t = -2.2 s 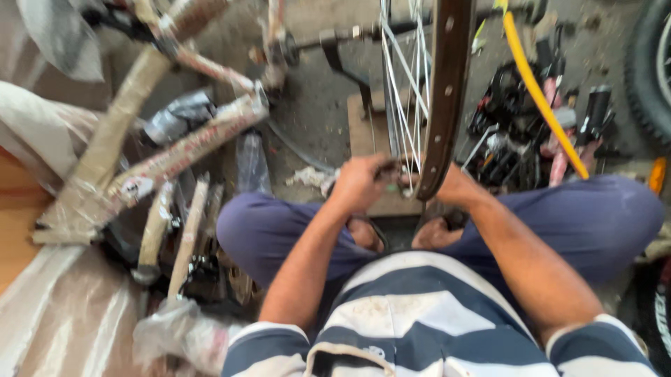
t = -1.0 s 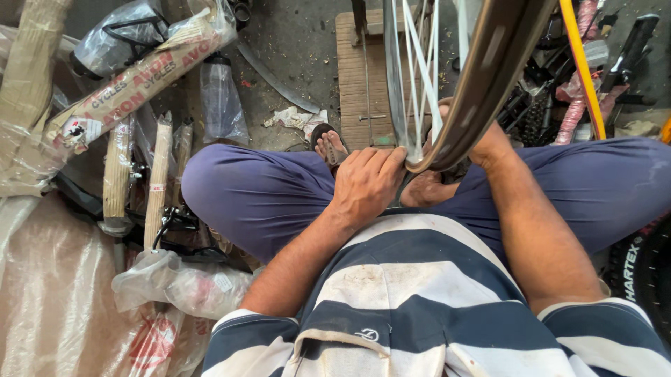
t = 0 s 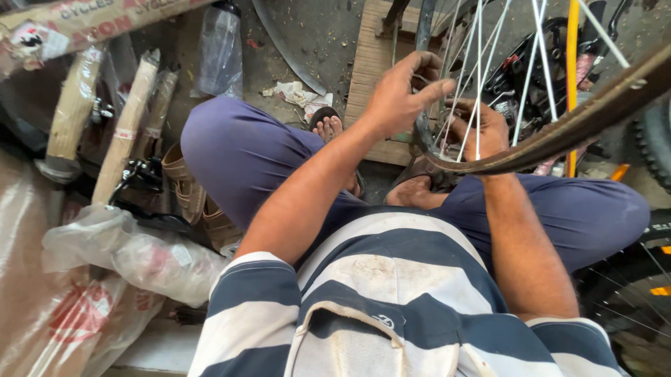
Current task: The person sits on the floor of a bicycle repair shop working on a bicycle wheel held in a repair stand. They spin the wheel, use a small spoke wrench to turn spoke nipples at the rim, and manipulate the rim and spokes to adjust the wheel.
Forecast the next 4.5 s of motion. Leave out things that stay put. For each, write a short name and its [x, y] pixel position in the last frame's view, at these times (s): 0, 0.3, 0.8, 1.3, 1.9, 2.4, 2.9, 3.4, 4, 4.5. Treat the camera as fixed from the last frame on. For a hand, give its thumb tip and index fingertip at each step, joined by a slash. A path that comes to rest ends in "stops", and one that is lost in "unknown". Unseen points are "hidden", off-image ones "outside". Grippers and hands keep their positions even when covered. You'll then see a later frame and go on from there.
bicycle wheel with white spokes: [519, 73] [519, 73] [524, 71] [549, 22] [550, 36] [537, 56] [528, 64] stops
small round metal spoke wrench: hidden [443, 116] [434, 115] [444, 113] [455, 111] [442, 119] [448, 124] [446, 123] [442, 123] [455, 141]
left hand: [451, 81]/[439, 62] [438, 88]/[437, 71] [439, 95]/[439, 82] [446, 127]/[431, 108] [451, 92]/[439, 62] [455, 95]/[441, 65] [457, 98]/[445, 68] [457, 97]/[443, 66] [454, 100]/[443, 67] [458, 93]/[455, 89]
right hand: [450, 119]/[451, 104] [445, 122]/[445, 103] [433, 124]/[438, 110] [434, 152]/[439, 136] [456, 110]/[460, 99] [449, 119]/[450, 108] [448, 129]/[448, 103] [449, 132]/[445, 104] [426, 127]/[436, 108] [466, 143]/[452, 121]

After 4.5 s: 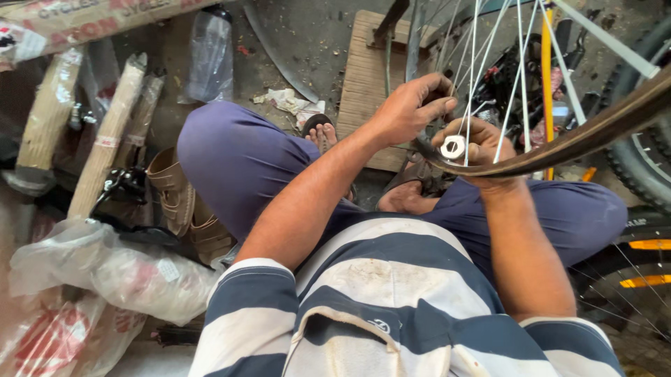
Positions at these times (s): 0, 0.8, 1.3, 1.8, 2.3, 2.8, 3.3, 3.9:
bicycle wheel with white spokes: [522, 75] [522, 77] [521, 77] [521, 71] [533, 41] [520, 70] [544, 17] outside
small round metal spoke wrench: [453, 147] [445, 135] [439, 130] [435, 130] [428, 129] [430, 127] hidden hidden
left hand: [455, 101]/[450, 97] [453, 103]/[430, 58] [453, 106]/[429, 59] [454, 108]/[430, 61] [449, 102]/[430, 65] [436, 102]/[437, 91] [437, 122]/[423, 106] [438, 134]/[421, 118]
right hand: [465, 148]/[449, 128] [445, 131]/[442, 121] [440, 133]/[437, 115] [432, 134]/[430, 122] [436, 134]/[442, 123] [433, 130]/[432, 112] [427, 154]/[433, 143] [429, 157]/[433, 152]

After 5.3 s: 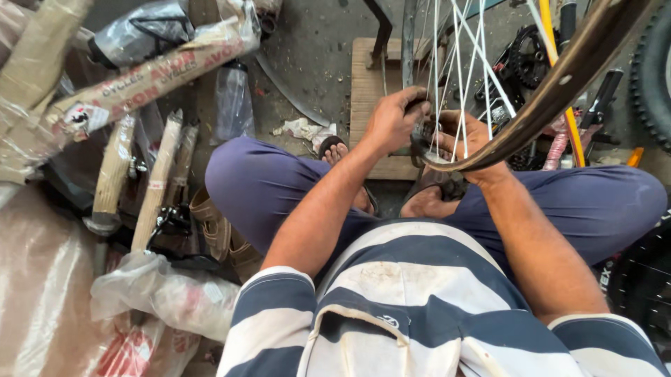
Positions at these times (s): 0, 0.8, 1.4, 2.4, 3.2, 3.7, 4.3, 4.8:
bicycle wheel with white spokes: [498, 65] outside outside outside [446, 97] [455, 107] [460, 109] [461, 107]
left hand: [425, 108]/[425, 95] [423, 128]/[423, 115] [433, 128]/[434, 117] [422, 127]/[415, 112] [420, 180]/[423, 158] stops
right hand: [438, 136]/[437, 117] [425, 139]/[428, 127] [435, 147]/[442, 138] [416, 117]/[411, 103] [452, 137]/[449, 133] [445, 135]/[436, 134] [435, 128]/[428, 132] [438, 127]/[431, 138]

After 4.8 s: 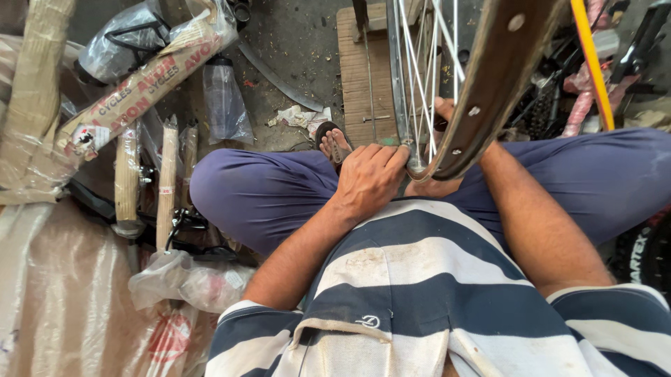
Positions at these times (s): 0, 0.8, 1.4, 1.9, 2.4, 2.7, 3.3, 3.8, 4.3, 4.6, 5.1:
bicycle wheel with white spokes: [461, 75] [489, 49] [501, 51] [490, 76] [489, 62] [508, 43] [510, 40] [511, 41] [505, 30] [489, 42] [500, 36]
small round metal spoke wrench: hidden hidden [425, 116] [418, 114] [449, 142] [440, 130] [427, 113] [430, 123] [434, 135] [437, 143] [429, 126]
left hand: [404, 170]/[406, 153] [424, 91]/[403, 52] [427, 93]/[407, 51] [431, 90]/[410, 44] [448, 98]/[418, 45] [433, 98]/[409, 42] [431, 86]/[413, 47] [432, 86]/[415, 49] [429, 91]/[412, 52] [433, 98]/[426, 69] [425, 91]/[418, 57]
right hand: [437, 101]/[430, 113] [431, 116]/[427, 95] [425, 116]/[429, 97] [409, 118]/[409, 101] [455, 138]/[441, 119] [415, 121]/[421, 104] [430, 111]/[424, 98] [432, 117]/[424, 104] [414, 117]/[422, 98] [448, 138]/[432, 116] [431, 132]/[421, 111]

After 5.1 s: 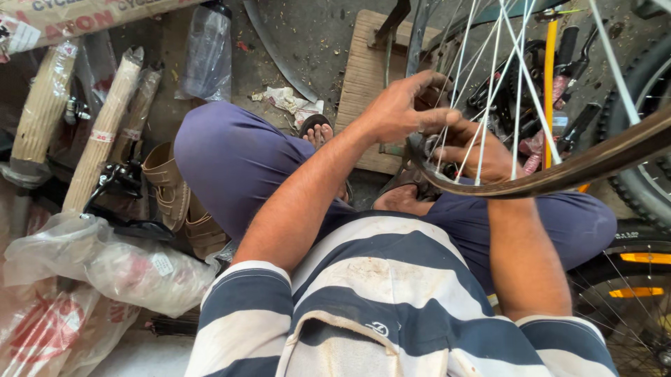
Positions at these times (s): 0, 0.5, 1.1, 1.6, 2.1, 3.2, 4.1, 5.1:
bicycle wheel with white spokes: [524, 86] [518, 91] [522, 88] [534, 83] [526, 90] [523, 76] outside outside
small round metal spoke wrench: [434, 147] [430, 137] [449, 153] [468, 169] hidden hidden [447, 158] [472, 102]
left hand: [451, 113]/[441, 80] [449, 114]/[429, 64] [451, 114]/[430, 60] [490, 117]/[453, 67] [439, 92]/[433, 73] [437, 134]/[423, 117] [439, 162]/[456, 142] [476, 181]/[478, 165]
right hand: [435, 153]/[429, 131] [431, 141]/[429, 124] [422, 135]/[431, 126] [483, 171]/[469, 148] [439, 130]/[436, 115] [419, 161]/[426, 152] [445, 187]/[448, 176] [472, 114]/[473, 98]

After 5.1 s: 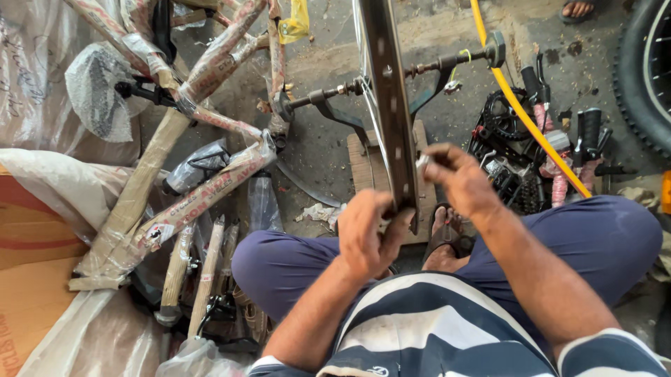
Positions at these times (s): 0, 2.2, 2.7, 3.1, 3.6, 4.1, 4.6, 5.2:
bicycle wheel with white spokes: [386, 94] hidden hidden [385, 159] [379, 160] [415, 158] [457, 143] [466, 144]
left hand: [410, 219]/[400, 208] [403, 239]/[400, 223] [401, 240]/[400, 230] [408, 239]/[402, 230] [407, 240]/[401, 232] [398, 230]/[391, 215] [413, 176]/[397, 153] [410, 174]/[406, 164]

